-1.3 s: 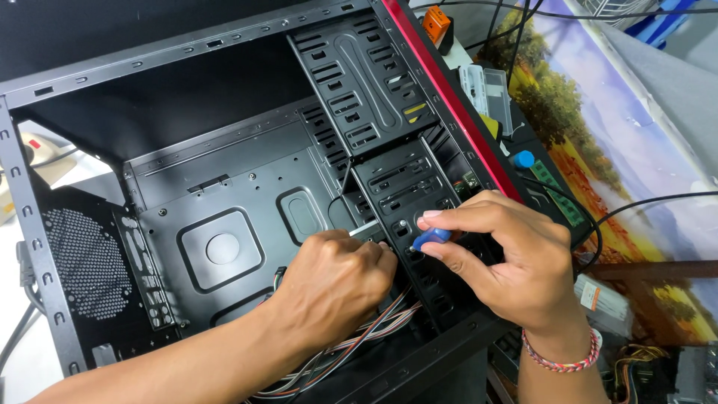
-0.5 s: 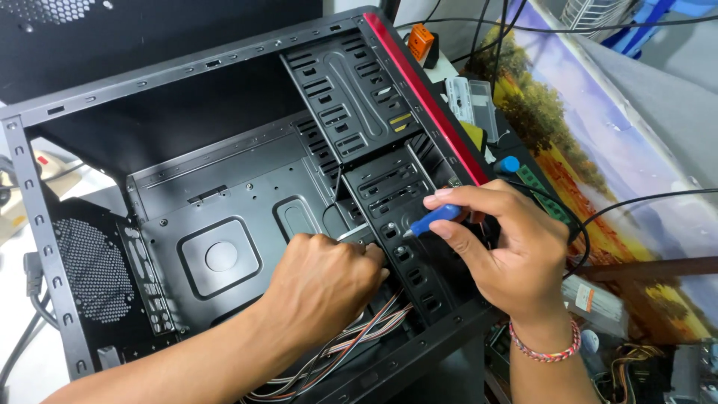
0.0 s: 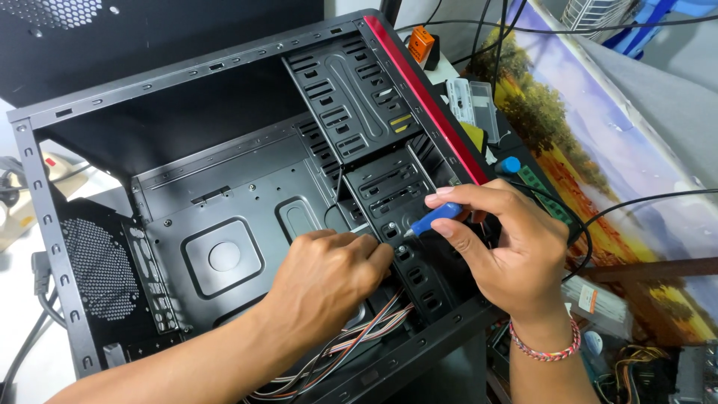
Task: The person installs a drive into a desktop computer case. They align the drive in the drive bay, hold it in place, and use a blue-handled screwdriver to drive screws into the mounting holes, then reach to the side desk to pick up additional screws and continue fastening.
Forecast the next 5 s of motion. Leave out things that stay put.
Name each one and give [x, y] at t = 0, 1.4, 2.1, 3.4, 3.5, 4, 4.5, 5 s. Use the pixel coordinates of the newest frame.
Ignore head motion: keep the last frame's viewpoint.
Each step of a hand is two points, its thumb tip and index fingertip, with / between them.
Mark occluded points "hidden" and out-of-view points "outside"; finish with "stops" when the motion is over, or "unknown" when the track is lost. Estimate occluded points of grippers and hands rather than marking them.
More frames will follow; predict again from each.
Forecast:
blue-handled screwdriver: [435, 218] [429, 194] [433, 196] [412, 214] [413, 211] [409, 211] [405, 209] [403, 207]
silver and black hard drive: [361, 232] [364, 237] [365, 238] [358, 245] [359, 244] [357, 251] [358, 256] [348, 255]
small silver screw: [405, 236] [401, 221] [401, 221] [396, 236] [395, 233] [389, 224] [379, 224] [374, 224]
left hand: [358, 269]/[368, 260] [368, 250]/[332, 243] [372, 254]/[337, 244] [353, 225]/[360, 229] [359, 223]/[364, 227] [365, 220]/[373, 222] [361, 226]/[372, 239] [349, 244]/[371, 228]
right hand: [429, 218]/[449, 189] [415, 203]/[421, 188] [423, 210]/[428, 181] [404, 225]/[404, 192] [404, 225]/[404, 193] [404, 223]/[405, 193] [399, 221]/[399, 187] [397, 220]/[398, 182]

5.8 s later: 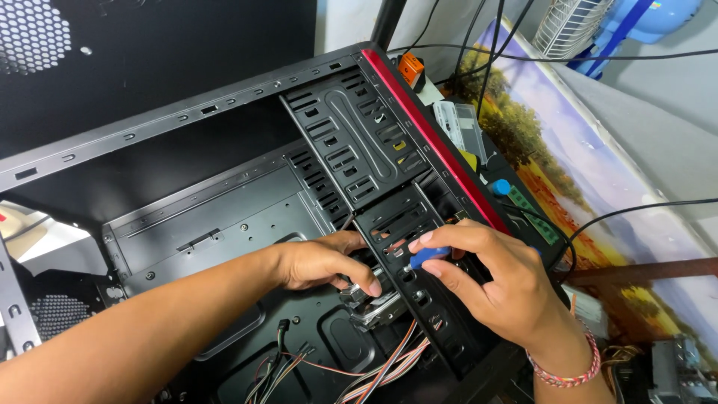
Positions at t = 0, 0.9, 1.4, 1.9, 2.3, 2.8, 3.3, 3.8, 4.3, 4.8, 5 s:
blue-handled screwdriver: [429, 256] [425, 261] [430, 258] [424, 261] [427, 263] [431, 254] [420, 263] [424, 262] [429, 253] [462, 239] [524, 214]
left hand: [372, 288]/[393, 251] [382, 263]/[381, 267] [384, 263]/[376, 263] [383, 264]/[376, 265] [383, 265]/[373, 263] [383, 265]/[372, 264] [384, 267]/[377, 267] [385, 267]/[377, 268] [385, 266]/[377, 264] [384, 263]/[383, 272] [388, 264]/[383, 273]
right hand: [426, 263]/[434, 236] [435, 265]/[436, 242] [428, 267]/[445, 241] [436, 257]/[437, 235] [423, 265]/[437, 242] [422, 258]/[445, 237] [423, 262]/[431, 242] [416, 268]/[434, 244] [411, 258]/[433, 234] [457, 237]/[485, 215] [533, 211]/[563, 188]

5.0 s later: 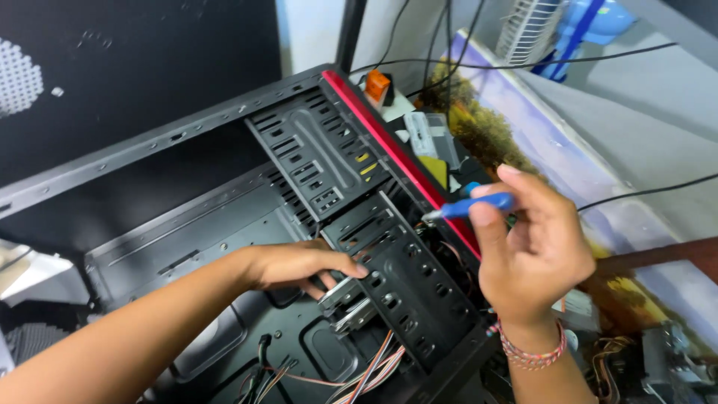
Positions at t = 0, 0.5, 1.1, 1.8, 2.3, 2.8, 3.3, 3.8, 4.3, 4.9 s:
blue-handled screwdriver: [471, 206] [537, 154] [481, 150] [483, 153] [482, 153] [485, 154] [486, 153] [477, 151] stops
left hand: [359, 268]/[361, 277] [357, 272]/[336, 271] [351, 245]/[350, 236] [467, 129]/[465, 118] [459, 137]/[461, 117] [458, 134]/[461, 113] [456, 133]/[457, 112] [453, 134]/[453, 116] [453, 129]/[454, 116] [454, 125]/[454, 115]
right hand: [478, 203]/[505, 178] [558, 145]/[566, 145] [481, 149]/[487, 139] [483, 151]/[489, 141] [484, 151]/[491, 142] [484, 152]/[490, 144] [487, 150]/[493, 148] [479, 150]/[485, 143] stops

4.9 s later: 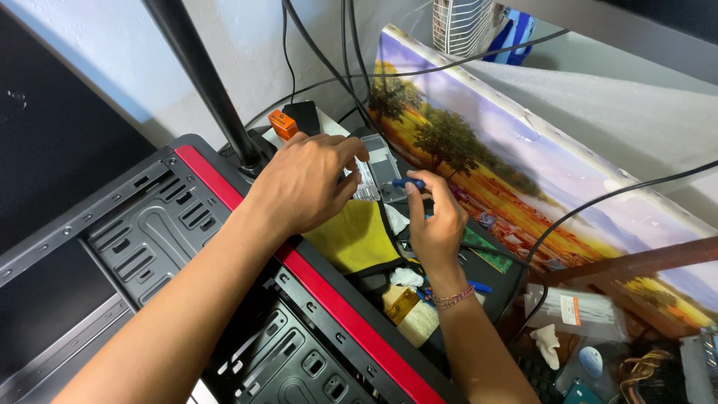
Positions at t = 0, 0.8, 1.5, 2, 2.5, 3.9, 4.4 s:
blue-handled screwdriver: [405, 183] [435, 173] [428, 180] [428, 181] [447, 216] hidden hidden
left hand: [357, 176]/[358, 159] [353, 175]/[356, 168] [370, 196]/[364, 173] [376, 199]/[371, 186] [375, 191]/[365, 183] outside/[246, 397] outside/[198, 403]
right hand: [408, 185]/[413, 174] [448, 174]/[454, 163] [450, 179]/[453, 166] [449, 178]/[449, 165] [464, 182]/[454, 171] outside outside/[227, 402]

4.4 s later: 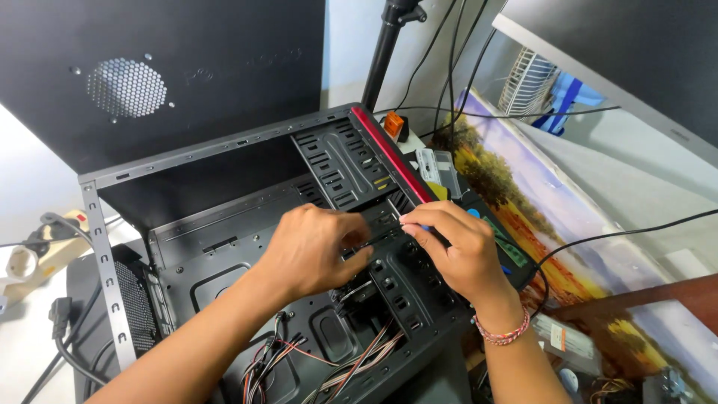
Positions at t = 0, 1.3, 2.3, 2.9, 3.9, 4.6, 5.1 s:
blue-handled screwdriver: hidden hidden hidden [488, 205] [466, 186] [452, 187] [480, 185]
silver and black hard drive: [351, 285] [356, 271] [348, 273] [348, 273] hidden hidden hidden
left hand: [371, 247]/[367, 235] [351, 277]/[331, 268] [359, 253]/[360, 241] [423, 218]/[426, 198] [433, 195]/[431, 196] [437, 194]/[432, 195] [457, 163]/[468, 164]
right hand: [404, 229]/[407, 219] [393, 251]/[400, 247] [402, 232]/[408, 227] [463, 209]/[465, 201] [458, 189]/[457, 185] [447, 190]/[449, 184] [465, 187]/[468, 183]

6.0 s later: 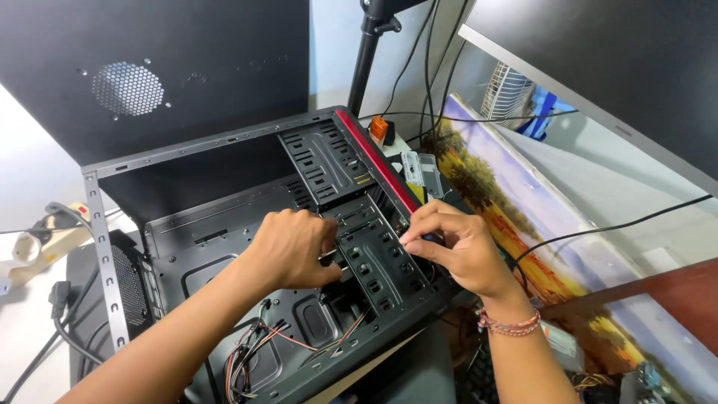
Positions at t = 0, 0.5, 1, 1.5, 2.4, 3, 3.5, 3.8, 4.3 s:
blue-handled screwdriver: [450, 209] [437, 225] [423, 221] [420, 220] hidden hidden [421, 226] [427, 221] [416, 237]
left hand: [332, 271]/[318, 249] [324, 272]/[320, 258] [322, 272]/[316, 257] [322, 273]/[315, 255] [360, 251]/[368, 250] [348, 286]/[346, 243] [351, 289]/[330, 265] [345, 276]/[336, 268] [341, 281]/[331, 270]
right hand: [408, 250]/[408, 242] [404, 233]/[404, 222] [399, 218]/[402, 210] [399, 220]/[401, 212] [395, 223]/[400, 216] [397, 222]/[402, 216] [403, 223]/[405, 214] [409, 220]/[411, 211] [402, 240]/[406, 233]

